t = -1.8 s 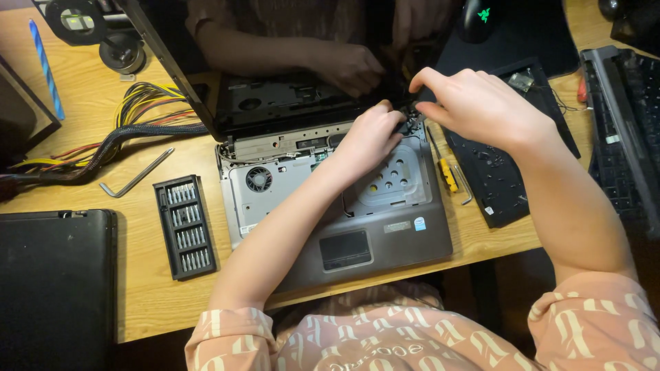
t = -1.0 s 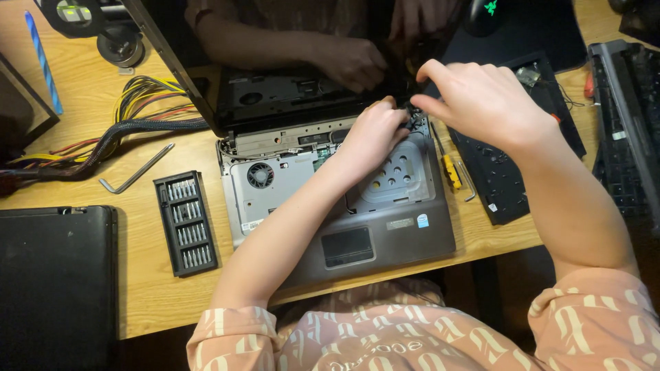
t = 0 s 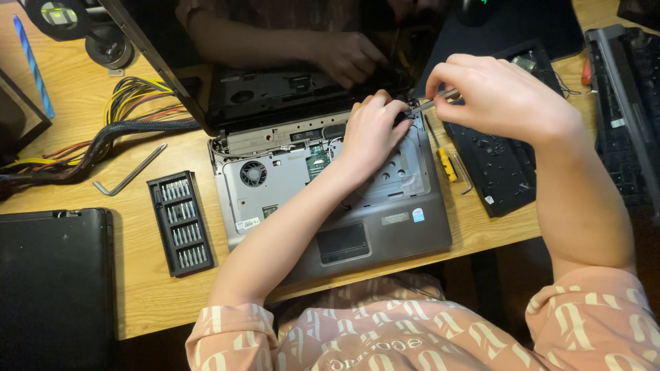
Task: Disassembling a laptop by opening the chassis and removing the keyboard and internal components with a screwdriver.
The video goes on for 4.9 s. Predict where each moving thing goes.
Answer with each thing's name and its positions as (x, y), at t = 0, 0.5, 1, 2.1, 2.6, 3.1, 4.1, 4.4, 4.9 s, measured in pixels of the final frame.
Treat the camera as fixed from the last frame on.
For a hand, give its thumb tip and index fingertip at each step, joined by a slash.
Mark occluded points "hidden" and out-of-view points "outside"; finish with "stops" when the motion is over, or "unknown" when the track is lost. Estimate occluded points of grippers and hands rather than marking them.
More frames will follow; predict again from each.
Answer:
silver precision screwdriver: (435, 100) (509, 48) (448, 134) (456, 132) (445, 149) (538, 117) (482, 106) (492, 103) (446, 119)
left hand: (409, 123)/(404, 111) (414, 121)/(400, 118) (424, 140)/(414, 129) (429, 146)/(425, 138) (425, 151)/(420, 140) (428, 140)/(422, 127) (410, 133)/(418, 118) (409, 129)/(414, 117) (315, 118)/(316, 113)
right hand: (438, 104)/(437, 92) (531, 62)/(519, 36) (434, 140)/(436, 136) (433, 143)/(429, 140) (432, 159)/(435, 147) (511, 106)/(519, 97) (474, 111)/(478, 103) (480, 109)/(487, 97) (442, 125)/(438, 107)

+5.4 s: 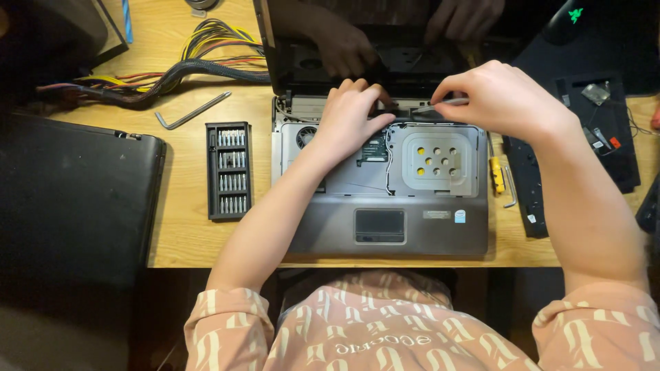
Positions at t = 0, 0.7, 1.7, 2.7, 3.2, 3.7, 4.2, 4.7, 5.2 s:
silver precision screwdriver: (443, 104) (432, 110) (420, 106) (412, 103) (417, 102) (417, 100) (414, 104) (426, 99) (431, 96)
right hand: (439, 110)/(436, 102) (434, 102)/(445, 102) (425, 98)/(443, 99) (414, 103)/(421, 80) (417, 101)/(429, 81) (416, 96)/(426, 81) (410, 98)/(421, 73) (422, 79)/(429, 63) (419, 100)/(414, 77)

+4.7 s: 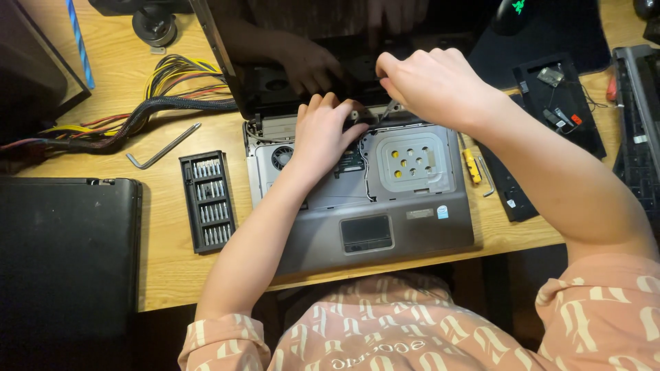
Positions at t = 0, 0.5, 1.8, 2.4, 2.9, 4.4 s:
silver precision screwdriver: (392, 106) (395, 104) (410, 100) (404, 109) (426, 140) (407, 140)
left hand: (365, 129)/(359, 111) (365, 129)/(357, 109) (365, 129)/(362, 111) (372, 136)/(372, 132) (374, 132)/(373, 129) (389, 159)/(385, 151)
right hand: (385, 88)/(390, 72) (384, 108)/(376, 88) (405, 104)/(404, 97) (402, 110)/(399, 105) (432, 148)/(418, 129) (398, 155)/(400, 146)

